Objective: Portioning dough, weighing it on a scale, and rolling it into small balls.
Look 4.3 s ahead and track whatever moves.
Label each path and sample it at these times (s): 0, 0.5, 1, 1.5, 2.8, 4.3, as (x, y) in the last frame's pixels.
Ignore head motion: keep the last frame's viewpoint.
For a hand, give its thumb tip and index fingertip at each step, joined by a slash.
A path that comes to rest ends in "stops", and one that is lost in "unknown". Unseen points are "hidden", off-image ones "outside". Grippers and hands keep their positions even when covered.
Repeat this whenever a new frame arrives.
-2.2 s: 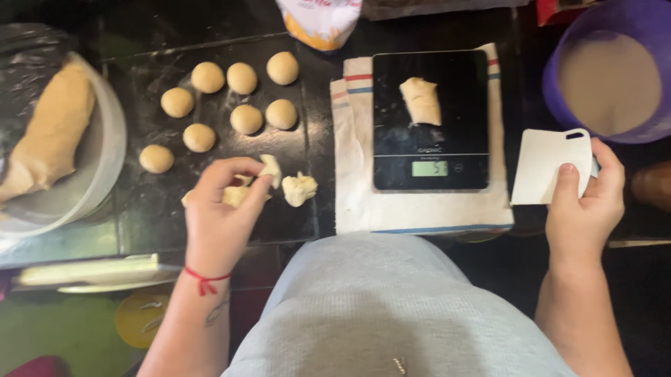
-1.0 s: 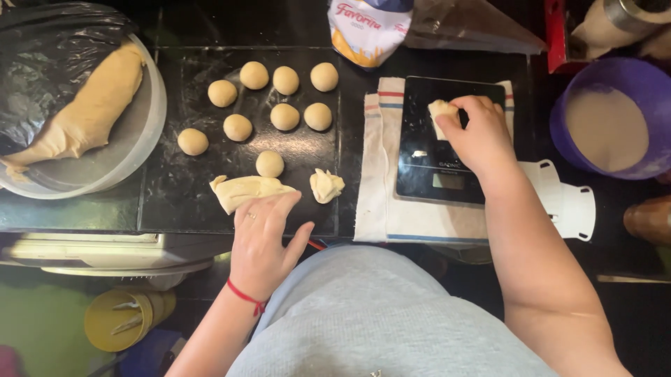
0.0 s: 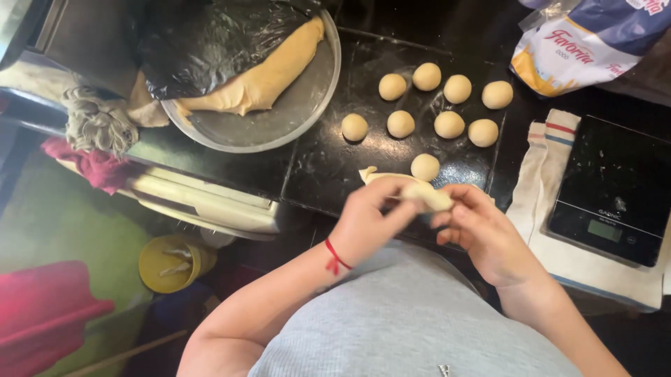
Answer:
smooth dough portion: (426, 196) (399, 186) (390, 201) (388, 205) (415, 208) (422, 205)
left hand: (419, 203)/(420, 183) (395, 183)/(384, 161) (405, 206)/(411, 195) (412, 216)/(417, 200) (405, 203)/(394, 185) (414, 208)/(405, 191)
right hand: (456, 211)/(443, 192) (419, 204)/(425, 185) (405, 222)/(423, 200) (413, 218)/(418, 206) (427, 226)/(433, 204) (429, 224)/(437, 196)

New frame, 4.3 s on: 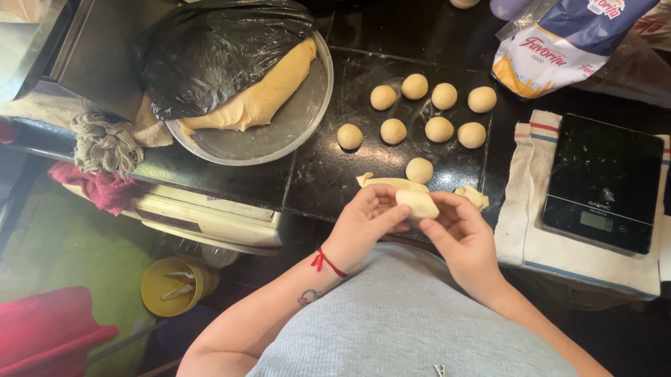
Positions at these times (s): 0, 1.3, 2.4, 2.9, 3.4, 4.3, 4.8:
smooth dough portion: (416, 203) (417, 228) (405, 218) (439, 229) (469, 208) (449, 203) (451, 211)
lumpy dough portion: (472, 197) (472, 197) (461, 212) (608, 170) stops
left hand: (409, 208)/(400, 193) (421, 209)/(432, 212) (411, 199)/(418, 207) (446, 207)/(457, 215) (474, 186)/(499, 184) (436, 203)/(430, 159) (385, 197)/(393, 185)
right hand: (425, 222)/(430, 195) (429, 232)/(441, 210) (459, 225)/(466, 210) (609, 170)/(627, 164) (492, 218)/(478, 187) (460, 213)/(453, 186) (433, 219)/(443, 190)

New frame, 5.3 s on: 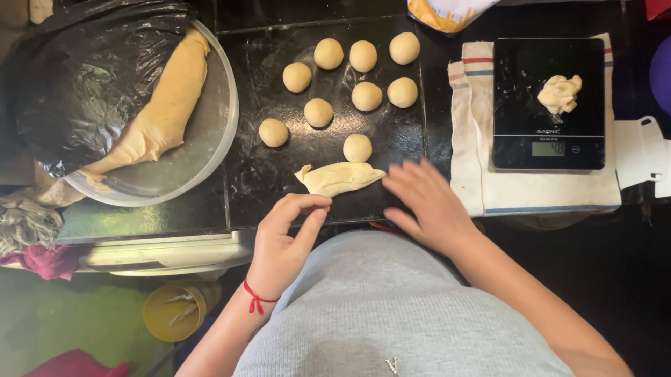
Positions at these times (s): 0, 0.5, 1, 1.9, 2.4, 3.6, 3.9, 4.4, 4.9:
smooth dough portion: (413, 182) (422, 180) (430, 178) (434, 140) stops
long strip of dough: (339, 178) (339, 178) (339, 178) (339, 178) (347, 180) (247, 184) (243, 186) (261, 177) (261, 177)
blue and white Favorita flour bag: (449, 13) (449, 13) (449, 13) (449, 13) (449, 13) (549, 150) (462, 170) (536, 112) (599, 62)
left hand: (321, 211)/(329, 201) (329, 214)/(337, 205) (330, 217)/(342, 209) (318, 213)/(327, 204) (345, 200)/(333, 172) (237, 197)/(234, 182) (234, 215)/(234, 203) (273, 217)/(271, 200) (394, 233)/(386, 182)
right hand: (382, 214)/(381, 181) (388, 218)/(386, 188) (432, 202)/(447, 165) (433, 162)/(425, 139) (480, 51)/(482, 32) (606, 89)/(608, 91) (514, 114)/(524, 131) unknown

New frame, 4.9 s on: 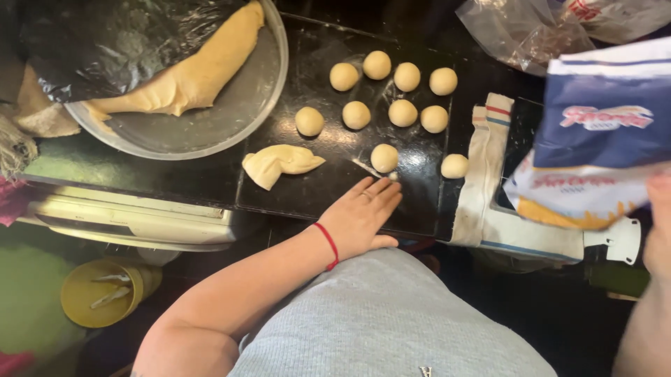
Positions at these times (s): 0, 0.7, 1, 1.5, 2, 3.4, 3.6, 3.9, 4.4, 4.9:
smooth dough portion: (454, 167) (454, 167) (454, 167) (454, 167) (454, 167) (450, 174) (451, 175) (453, 176) (458, 149) (463, 113)
blue and white Favorita flour bag: (598, 136) (561, 196) (559, 203) (537, 76) (470, 6) stops
left hand: (400, 244)/(400, 195) (353, 202)/(324, 156) (324, 184)/(296, 145) (306, 176)/(282, 131) (309, 175)/(286, 136) (311, 174)/(285, 135) (311, 173)/(287, 134) (312, 173)/(287, 135) (318, 172)/(295, 137) (309, 165)/(286, 135)
right hand: (656, 188)/(654, 183) (595, 159)/(594, 180) (589, 157)/(588, 173) (593, 98)/(589, 97) (517, 27)/(517, 17) (458, 184)/(453, 166) (425, 186)/(420, 166) (460, 186)/(457, 162) (455, 160)/(462, 134) (464, 133)/(478, 91)

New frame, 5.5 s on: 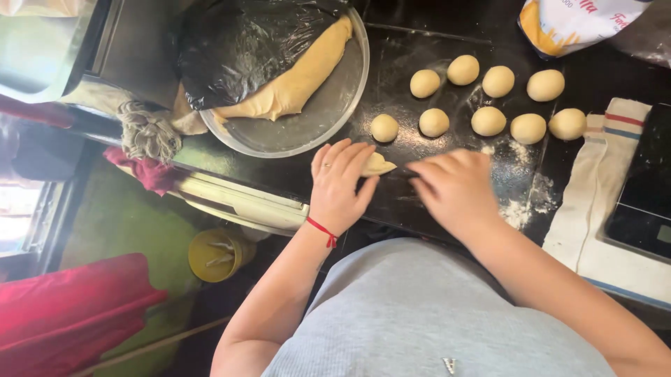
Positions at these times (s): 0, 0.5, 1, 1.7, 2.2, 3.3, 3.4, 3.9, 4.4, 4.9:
lumpy dough portion: outside outside outside outside outside outside outside outside (628, 184) (463, 213)
long strip of dough: (372, 164) (359, 164) (355, 170) stops
tiny pinch of dough: hidden (397, 169) outside outside outside hidden hidden hidden hidden hidden
left hand: (379, 178)/(374, 148) (385, 169)/(384, 164) (400, 189)/(397, 153) (465, 236)/(461, 201) (509, 255)/(510, 223) (517, 261)/(518, 231) (519, 260)/(519, 230) (509, 255)/(503, 227) (454, 239)/(449, 214) (425, 230)/(420, 197)
right hand: (414, 179)/(411, 168) (409, 171)/(409, 169) outside outside outside outside outside outside (619, 195)/(640, 164) (467, 228)/(465, 212)

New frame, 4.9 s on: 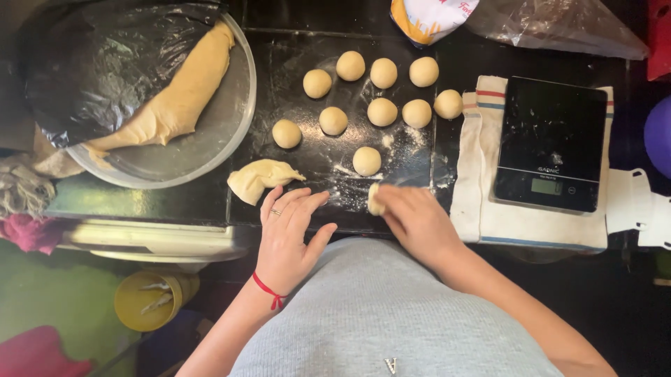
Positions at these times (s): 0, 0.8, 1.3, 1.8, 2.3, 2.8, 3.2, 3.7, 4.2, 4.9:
lumpy dough portion: (376, 199) (407, 192) (393, 187) (392, 185) (381, 184) (376, 201) (374, 204) (395, 194) (380, 201) (381, 209)
left hand: (339, 225)/(328, 194) (396, 211)/(392, 161) (394, 190)/(394, 173) (387, 174)/(385, 163) (395, 201)/(383, 174) (381, 194)/(388, 169) (382, 196)/(387, 184) (387, 202)/(370, 184) (395, 212)/(392, 188) (389, 198)/(400, 187)
right hand: (383, 212)/(377, 197) (422, 188)/(424, 176) (396, 203)/(409, 173) (407, 200)/(410, 175) (395, 205)/(397, 189) (374, 231)/(381, 199) (380, 223)/(392, 199) (406, 205)/(411, 186) (386, 216)/(396, 195) (382, 229)/(395, 204)

